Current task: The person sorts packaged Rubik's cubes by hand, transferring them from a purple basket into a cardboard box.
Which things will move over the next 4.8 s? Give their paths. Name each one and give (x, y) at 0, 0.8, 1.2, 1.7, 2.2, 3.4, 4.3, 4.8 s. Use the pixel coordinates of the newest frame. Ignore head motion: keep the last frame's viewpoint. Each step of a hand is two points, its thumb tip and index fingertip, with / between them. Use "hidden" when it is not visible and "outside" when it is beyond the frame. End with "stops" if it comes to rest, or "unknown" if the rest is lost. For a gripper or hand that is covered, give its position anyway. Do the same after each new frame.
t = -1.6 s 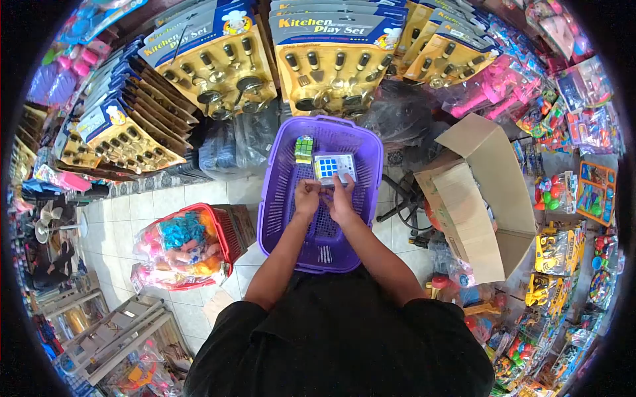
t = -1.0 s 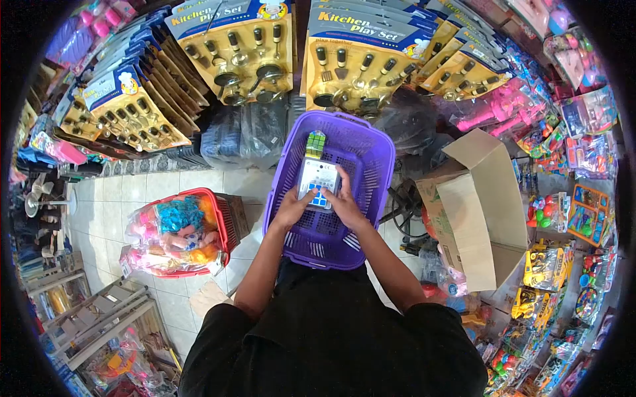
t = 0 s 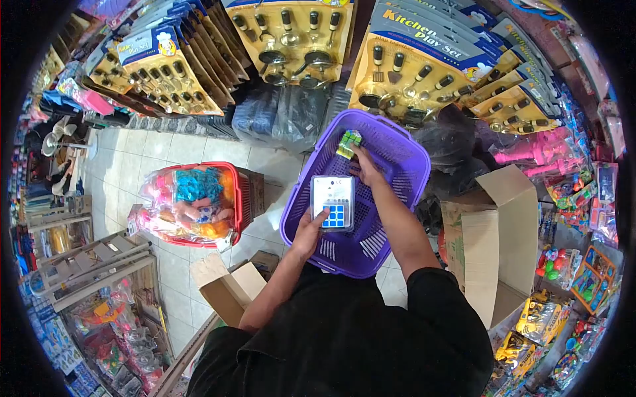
blue-faced cube in white blister pack: (332, 202) (328, 202) (330, 210) (423, 259) (463, 318) (516, 242) (490, 220) (491, 221)
multicolored cube in clear plastic bag: (349, 144) (344, 154) (417, 211) (442, 314) (459, 349) (525, 282) (488, 235) (492, 236)
left hand: (328, 210)/(329, 203) (321, 211)/(325, 202) (319, 220)/(324, 208) (417, 269)/(420, 251) (459, 321)/(462, 312) (517, 241)/(514, 234) (490, 220)/(487, 210) (519, 262)/(521, 254)
right hand: (352, 144)/(351, 148) (347, 157)/(341, 158) (429, 226)/(419, 200) (441, 328)/(453, 302) (455, 359)/(465, 341) (525, 290)/(525, 281) (487, 239)/(486, 238) (522, 269)/(521, 265)

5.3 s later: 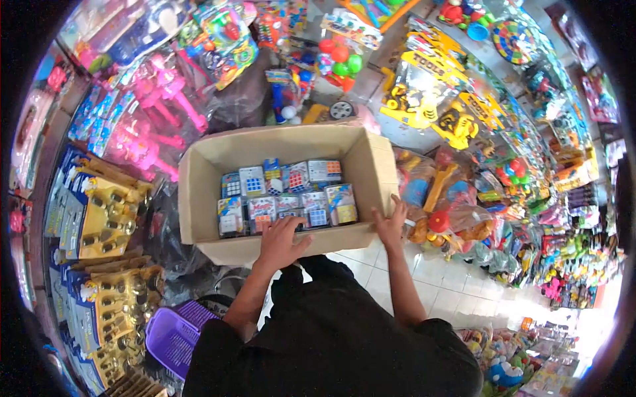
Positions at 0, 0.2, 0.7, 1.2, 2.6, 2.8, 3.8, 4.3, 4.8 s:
cardboard box with green tape: (286, 195) (286, 195) (301, 193) (283, 195) (280, 199) (280, 193) (276, 183) stops
left hand: (310, 239)/(303, 222) (347, 242)/(344, 224) (398, 236)/(394, 209) (388, 231)/(370, 207) (309, 273)/(284, 263) (327, 245)/(301, 235) (192, 236)/(192, 232) (197, 229)/(194, 221) (200, 228)/(199, 220)
right hand: (375, 210)/(395, 198) (376, 214)/(392, 214) (390, 219)/(392, 206) (382, 223)/(387, 202) (392, 215)/(376, 204) (397, 211)/(379, 200) (369, 192)/(379, 177) (360, 179)/(367, 166) (364, 179)/(367, 167)

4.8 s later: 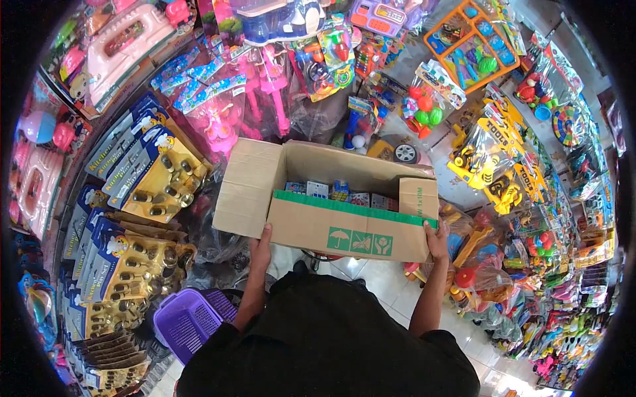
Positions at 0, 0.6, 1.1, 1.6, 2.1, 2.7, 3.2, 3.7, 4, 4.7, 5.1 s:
cardboard box with green tape: (340, 203) (353, 203) (353, 205) (359, 204) (356, 191) (362, 196) (359, 198) (359, 198) (360, 200) (348, 218) (360, 228)
left hand: (268, 226)/(267, 218) (279, 232)/(269, 208) (283, 214)/(277, 198) (299, 150)/(290, 145) (287, 147)/(283, 142) (266, 144)/(285, 142) (283, 167)/(279, 151) (278, 176)/(278, 174) (279, 178)/(283, 180) (273, 175)/(281, 180) (289, 172)/(295, 176)
right hand: (427, 223)/(431, 214) (428, 222)/(432, 213) (428, 223)/(434, 213) (431, 215)/(433, 208) (431, 162)/(417, 164) (438, 175)/(429, 170) (429, 185)/(433, 170) (433, 196)/(433, 189) (433, 200)/(431, 195) (428, 241)/(432, 232) (434, 261)/(436, 251)

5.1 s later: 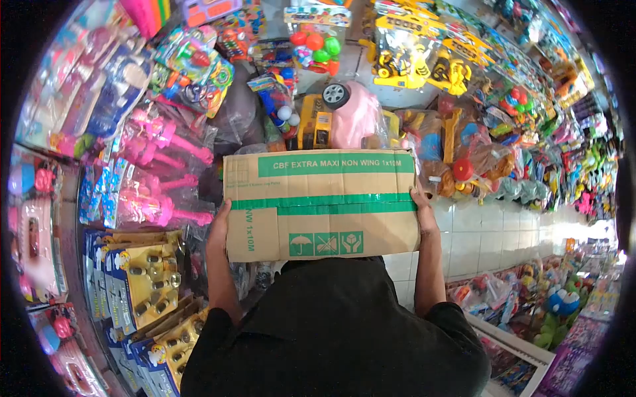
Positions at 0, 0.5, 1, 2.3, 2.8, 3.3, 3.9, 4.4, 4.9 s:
cardboard box with green tape: (321, 204) (388, 215) (449, 243) (506, 258) (523, 265) (532, 257) (546, 243) (557, 240) (561, 236)
left hand: (227, 200)/(238, 196) (296, 183)/(303, 183) (409, 184)/(405, 186) (511, 196)/(505, 201) (534, 213)/(527, 214) (537, 208)/(531, 210) (549, 201)/(544, 205) (563, 203)/(559, 203) (567, 202)/(562, 202)
right hand: (413, 189)/(411, 175) (461, 224)/(458, 212) (487, 274)/(483, 267) (507, 309)/(503, 309) (518, 311)/(513, 311) (531, 300)/(528, 299) (547, 281)/(542, 283) (554, 274)/(551, 273) (559, 269)/(553, 272)

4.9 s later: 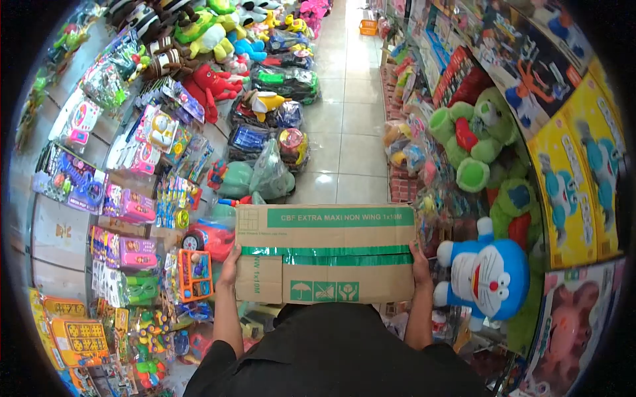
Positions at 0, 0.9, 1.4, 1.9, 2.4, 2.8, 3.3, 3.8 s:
cardboard box with green tape: (325, 254) (343, 129) (343, 86) (339, 58) (339, 45) (343, 37) stops
left hand: (238, 246)/(245, 238) (274, 123)/(285, 128) (279, 89)/(289, 93) (288, 59)/(297, 64) (295, 41)/(301, 45) (301, 34)/(305, 39) (306, 33)/(310, 38) (313, 35)/(317, 39)
right hand: (413, 242)/(417, 235) (411, 126)/(409, 129) (402, 77)/(397, 82) (390, 48)/(385, 55) (385, 43)/(383, 49) (382, 35)/(379, 40) (378, 32)/(377, 38) (378, 28)/(378, 34)

